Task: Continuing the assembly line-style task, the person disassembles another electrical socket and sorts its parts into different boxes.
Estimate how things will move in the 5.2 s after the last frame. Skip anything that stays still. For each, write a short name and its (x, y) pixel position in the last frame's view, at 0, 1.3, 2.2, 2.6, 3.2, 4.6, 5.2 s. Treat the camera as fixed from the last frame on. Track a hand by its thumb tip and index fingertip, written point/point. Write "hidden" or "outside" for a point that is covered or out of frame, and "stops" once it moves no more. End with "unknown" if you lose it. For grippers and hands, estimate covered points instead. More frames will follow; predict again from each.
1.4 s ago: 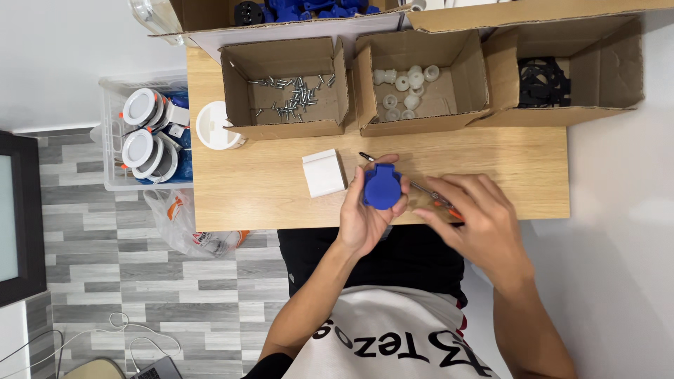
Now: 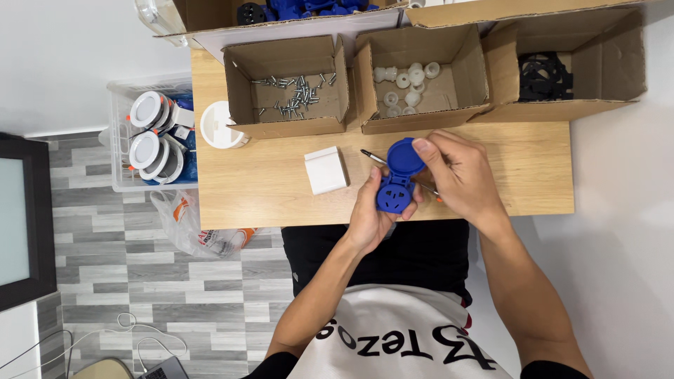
blue socket insert with flip lid: (396, 189) (396, 190) (394, 190) (394, 191) (393, 191) (395, 204) (406, 206)
left hand: (375, 165)/(410, 175) (377, 168)/(413, 169) (376, 167)/(411, 175) (376, 168)/(411, 174) (372, 167)/(407, 169) (398, 228)/(400, 182) (411, 232)/(392, 183)
right hand: (419, 137)/(426, 171) (412, 140)/(417, 165) (411, 147)/(414, 168) (410, 153)/(413, 172) (400, 201)/(402, 179) (409, 220)/(413, 204) (413, 237)/(433, 198)

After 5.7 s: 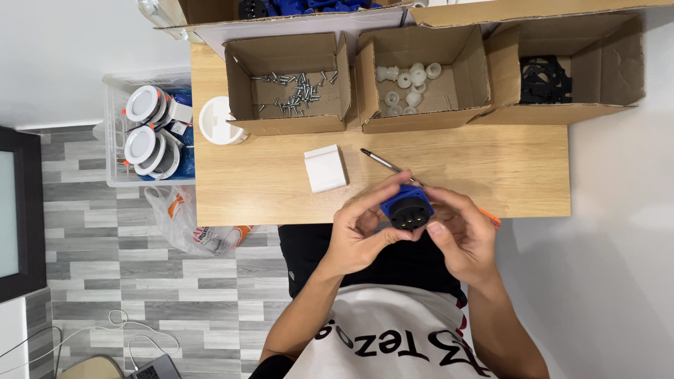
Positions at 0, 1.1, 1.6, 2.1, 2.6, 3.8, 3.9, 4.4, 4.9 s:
blue socket insert with flip lid: (406, 207) (400, 202) (401, 205) (395, 207) (393, 202) outside outside outside hidden
white square socket housing: (324, 168) (324, 168) (324, 168) (324, 168) (324, 168) (324, 168) (324, 168) (323, 169) (330, 198)
left hand: (413, 237)/(399, 185) (410, 227)/(399, 177) (402, 225)/(404, 183) (408, 229)/(399, 185) (399, 226)/(388, 189) outside outside (287, 15)/outside (292, 198)/(296, 153)
right hand: (432, 222)/(431, 189) (413, 230)/(420, 191) (403, 229)/(430, 187) (397, 229)/(420, 191) (387, 224)/(406, 182) (359, 211)/(356, 186) (342, 212)/(341, 180) (312, 197)/(323, 148) (332, 234)/(337, 166)

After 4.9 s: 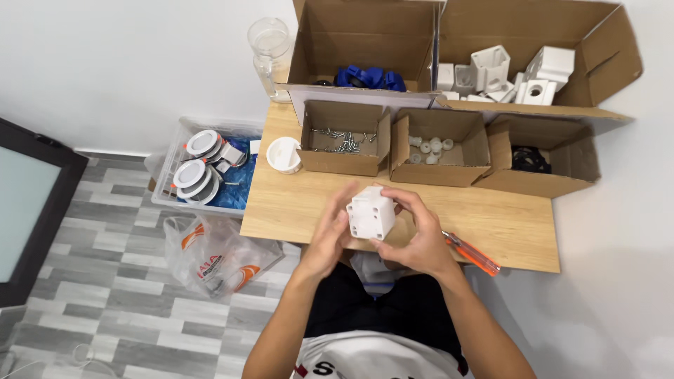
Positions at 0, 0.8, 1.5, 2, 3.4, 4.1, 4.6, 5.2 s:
white square socket housing: (371, 215) (390, 252) (395, 254) (394, 243) (407, 230) (398, 231) (403, 231) (406, 237)
left hand: (345, 207)/(349, 179) (384, 296)/(379, 237) (393, 285)/(385, 236) (389, 280)/(382, 215) (402, 262)/(400, 221) (390, 246)/(392, 204) (398, 262)/(394, 230) (400, 260)/(394, 210)
right hand: (368, 244)/(382, 189) (396, 275)/(410, 220) (415, 268)/(410, 223) (398, 275)/(407, 236) (415, 249)/(417, 201) (403, 249)/(414, 206) (413, 256)/(415, 201) (410, 267)/(423, 228)

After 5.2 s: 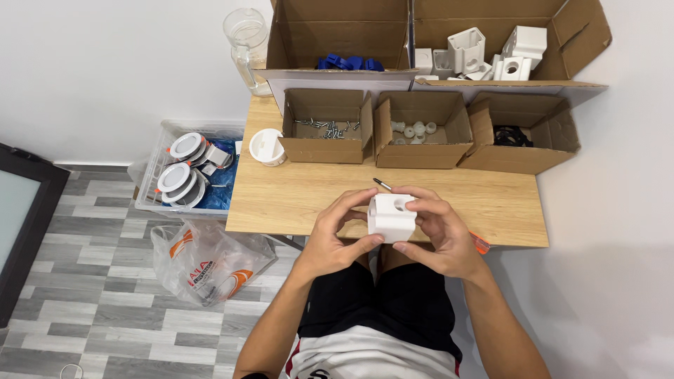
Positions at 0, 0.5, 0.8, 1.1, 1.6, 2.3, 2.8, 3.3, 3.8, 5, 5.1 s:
white square socket housing: (391, 217) (395, 216) (390, 218) (386, 212) (390, 209) (458, 27) hidden hidden hidden hidden hidden
left hand: (385, 239)/(377, 189) (389, 243)/(379, 194) (391, 239)/(380, 201) (388, 234)/(383, 211) (384, 224)/(381, 195) (355, 205)/(350, 183) (348, 203)/(346, 187) (350, 216)/(346, 201) (210, 198)/(214, 196) (221, 158)/(223, 151) (219, 157)/(221, 150)
right hand: (397, 247)/(407, 205) (395, 242)/(411, 202) (393, 244)/(407, 194) (400, 237)/(406, 191) (393, 241)/(408, 186) (451, 53)/(489, 5) (474, 0)/outside (382, 144)/(384, 116) (328, 238)/(324, 212) (322, 233)/(326, 213) (322, 234)/(326, 212)

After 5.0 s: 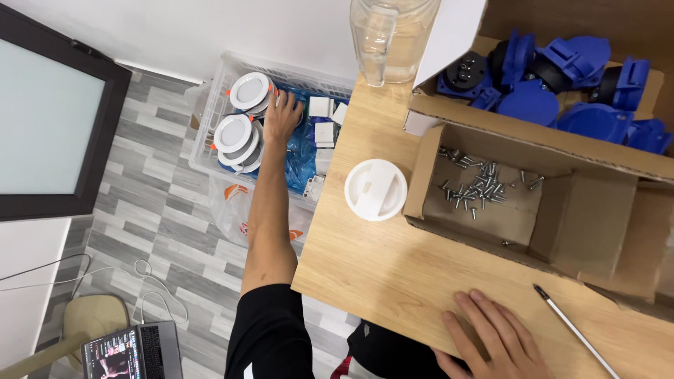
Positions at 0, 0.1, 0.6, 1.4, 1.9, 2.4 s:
assembled white socket with blue lid: hidden hidden (245, 224) outside outside outside
left hand: (293, 111)/(296, 102) (290, 111)/(295, 104) (262, 235)/(230, 218) outside/(558, 378) outside outside
right hand: (434, 344)/(447, 313) (434, 344)/(448, 314) (440, 366)/(460, 341) outside outside/(589, 370) outside/(584, 364)

